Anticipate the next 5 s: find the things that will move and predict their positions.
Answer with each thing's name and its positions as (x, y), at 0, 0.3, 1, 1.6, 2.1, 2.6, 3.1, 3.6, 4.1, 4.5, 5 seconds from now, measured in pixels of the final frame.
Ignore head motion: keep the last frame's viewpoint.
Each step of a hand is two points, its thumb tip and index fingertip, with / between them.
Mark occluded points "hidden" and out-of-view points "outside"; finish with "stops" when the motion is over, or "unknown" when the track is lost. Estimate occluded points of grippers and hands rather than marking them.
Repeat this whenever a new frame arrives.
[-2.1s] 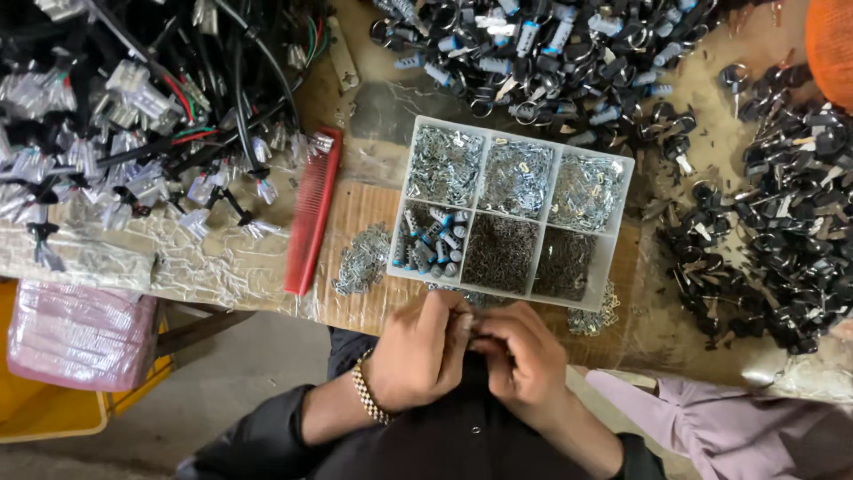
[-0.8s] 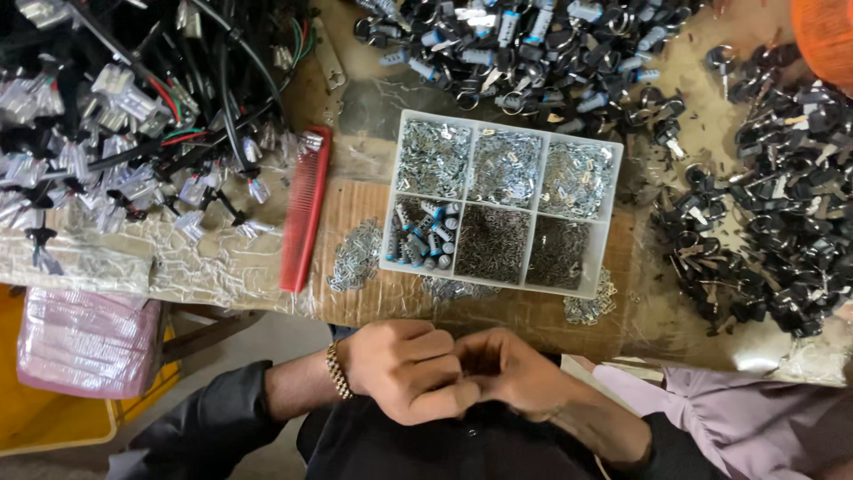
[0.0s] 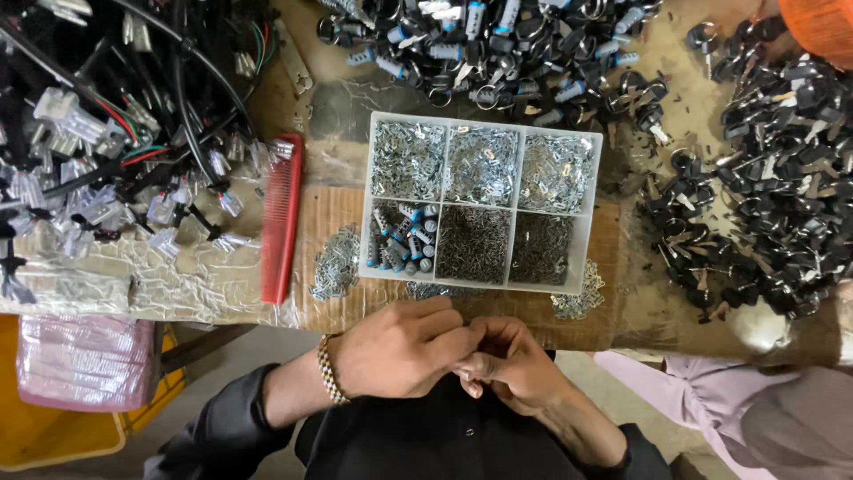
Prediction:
grey lock cylinder with blue ring: hidden hidden hidden hidden hidden (488, 229) (533, 174) (527, 174) (517, 243) (513, 248) (505, 253)
left hand: (456, 363)/(473, 332) (444, 372)/(466, 341) (496, 399)/(476, 337) (387, 242)/(402, 216) (391, 233)/(394, 219) (450, 247)/(460, 228) (460, 249)/(462, 235) (473, 238)/(470, 235) (472, 245)/(474, 234) (486, 246)/(489, 233) (490, 252)/(481, 239)
right hand: (474, 360)/(471, 358) (479, 364)/(472, 359) (464, 390)/(465, 367) (504, 298)/(505, 278) (488, 267)/(486, 244) (509, 248)/(505, 231) (551, 199)/(559, 183) (536, 179)/(536, 161) (520, 251)/(529, 217) (500, 267)/(526, 232) (501, 265)/(519, 239)

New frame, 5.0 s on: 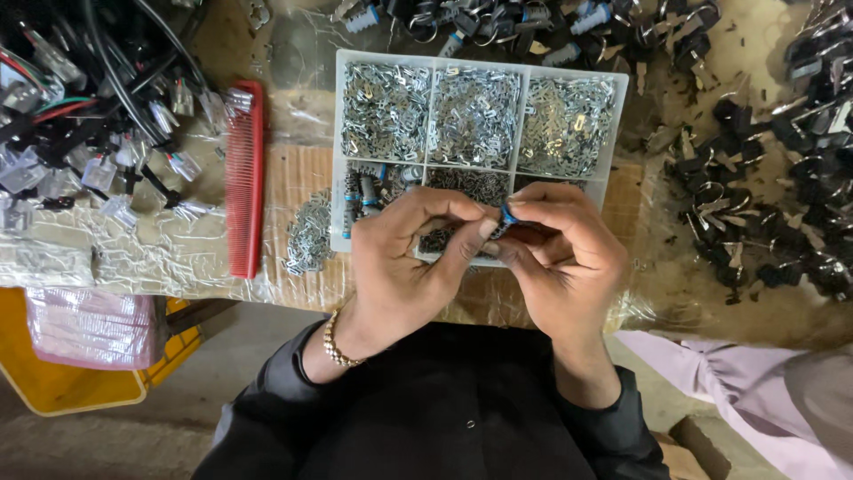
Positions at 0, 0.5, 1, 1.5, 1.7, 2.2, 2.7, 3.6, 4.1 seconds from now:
grey lock cylinder with blue ring: (501, 223) (495, 223) (507, 213) (507, 213) (508, 213) (502, 222) (490, 224) (512, 218) (518, 209)
left hand: (482, 222)/(471, 207) (484, 224)/(469, 220) (473, 211)/(464, 210) (470, 213)/(466, 200) (480, 219)/(482, 203) (483, 218)/(476, 209) (475, 229)/(465, 214) (493, 223)/(491, 211) (478, 207)/(469, 193)
right hand: (498, 236)/(518, 206) (501, 236)/(509, 215) (500, 235)/(526, 193) (499, 235)/(524, 195) (500, 236)/(524, 196) (496, 241)/(521, 213) (503, 239)/(503, 219) (505, 236)/(528, 200) (509, 228)/(537, 188)

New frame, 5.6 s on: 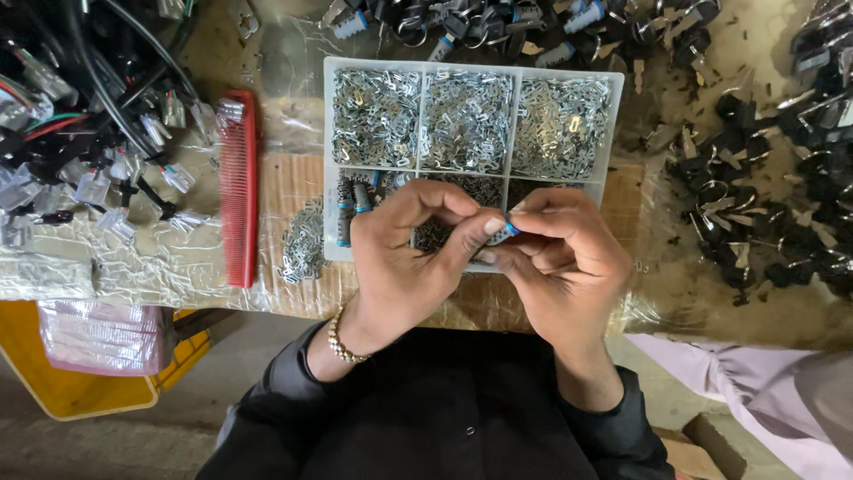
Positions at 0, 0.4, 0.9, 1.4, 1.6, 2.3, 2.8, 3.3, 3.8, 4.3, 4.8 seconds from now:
grey lock cylinder with blue ring: (501, 233) (502, 230) (507, 220) (493, 230) (497, 225) (521, 213) (514, 217) (506, 227) (500, 228) (508, 215) (498, 226)
left hand: (491, 218)/(470, 205) (502, 231)/(467, 217) (478, 228)/(460, 225) (474, 237)/(453, 234) (474, 230)/(464, 218) (468, 220)/(478, 197) (472, 214)/(471, 195) (490, 219)/(470, 204) (472, 224)/(458, 227) (460, 209)/(465, 200) (475, 234)/(466, 215)
right hand: (490, 246)/(519, 215) (491, 241)/(514, 221) (497, 239)/(520, 203) (495, 244)/(506, 217) (492, 242)/(512, 212) (510, 232)/(535, 199) (502, 237)/(530, 200) (494, 243)/(523, 214) (490, 241)/(522, 221) (498, 235)/(526, 198) (494, 244)/(514, 213)

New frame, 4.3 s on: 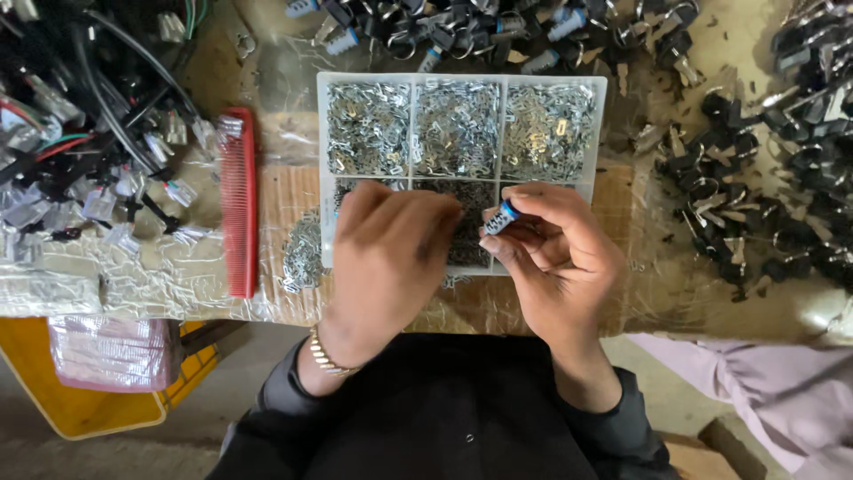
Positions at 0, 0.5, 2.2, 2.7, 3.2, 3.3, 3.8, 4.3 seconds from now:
grey lock cylinder with blue ring: (500, 219) (491, 230) (532, 348) (681, 377) (683, 353) (659, 367) (476, 374) (472, 367)
pair of black-headed keys on a ring: hidden hidden hidden (608, 355) (607, 307) stops
left hand: (452, 215)/(456, 206) (468, 239)/(459, 221) (633, 195)/(640, 184) (537, 382)/(561, 366) (376, 396)/(389, 387) (310, 355)/(308, 346) (345, 315)/(323, 285) (376, 334)/(353, 283)
right hand: (491, 239)/(516, 202) (488, 248)/(506, 217) (521, 365)/(548, 342) (651, 387)/(709, 370) (662, 371)/(714, 347) (639, 384)/(687, 360) (477, 392)/(481, 355) (472, 386)/(479, 348)

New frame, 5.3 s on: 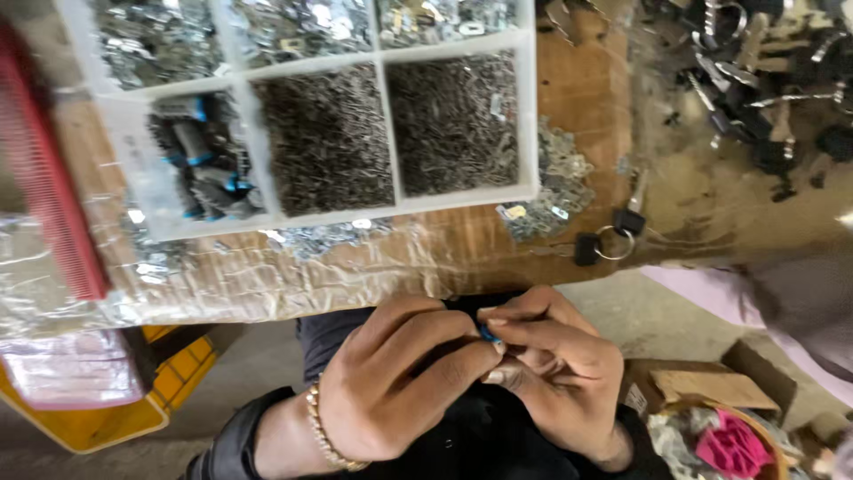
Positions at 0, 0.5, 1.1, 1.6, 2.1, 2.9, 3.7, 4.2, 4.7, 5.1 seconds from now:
grey lock cylinder with blue ring: (489, 336) (446, 363) (530, 354) (518, 363) (468, 344) (416, 352) (490, 325) (428, 346) (453, 342) (426, 368)
left hand: (474, 369)/(481, 349) (416, 386)/(420, 360) (495, 270)/(484, 204) (430, 322)/(430, 276) (372, 342)/(379, 325) (292, 304)/(257, 279) (329, 304)/(327, 298) (307, 337)/(305, 322) (419, 354)/(414, 348) (402, 378)/(394, 339)
right hand: (499, 368)/(499, 328) (454, 382)/(445, 348) (529, 380)/(541, 334) (514, 374)/(524, 343) (471, 369)/(482, 320) (423, 369)/(415, 325) (492, 350)/(497, 307) (432, 367)/(431, 315) (449, 361)/(454, 314) (438, 376)/(423, 350)

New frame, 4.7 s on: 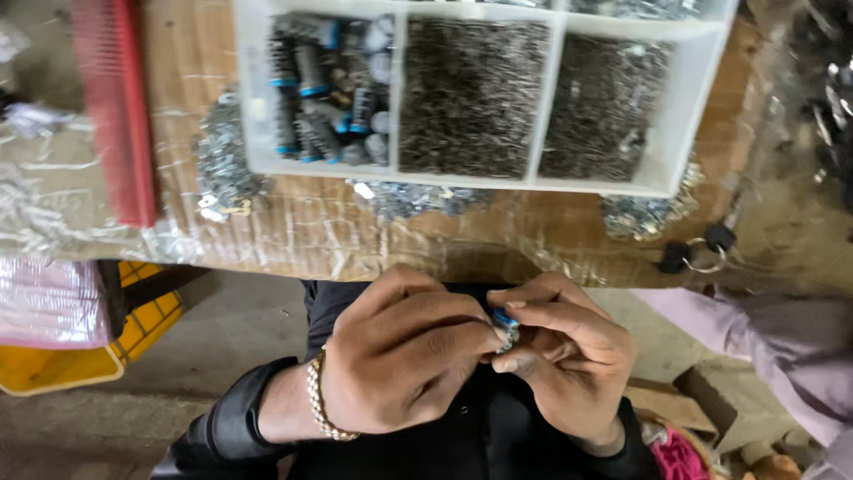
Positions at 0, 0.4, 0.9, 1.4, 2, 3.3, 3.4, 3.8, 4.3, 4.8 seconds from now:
grey lock cylinder with blue ring: (505, 329) (475, 351) (518, 324) (544, 323) (499, 318) (457, 340) (456, 336) (473, 320) (426, 333) (465, 313)
left hand: (489, 336)/(497, 329) (455, 358)/(455, 318) (461, 291)/(463, 230) (467, 288)/(457, 227) (421, 324)/(416, 328) (333, 277)/(303, 217) (321, 288)/(319, 250) (443, 346)/(436, 338) (367, 295)/(336, 258) (331, 291)/(332, 276)
right hand: (499, 348)/(510, 302) (485, 362)/(475, 333) (515, 344)/(535, 300) (543, 347)/(562, 303) (495, 344)/(514, 290) (451, 357)/(460, 311) (452, 354)/(458, 303) (476, 336)/(479, 295) (428, 348)/(424, 308) (460, 338)/(471, 285)

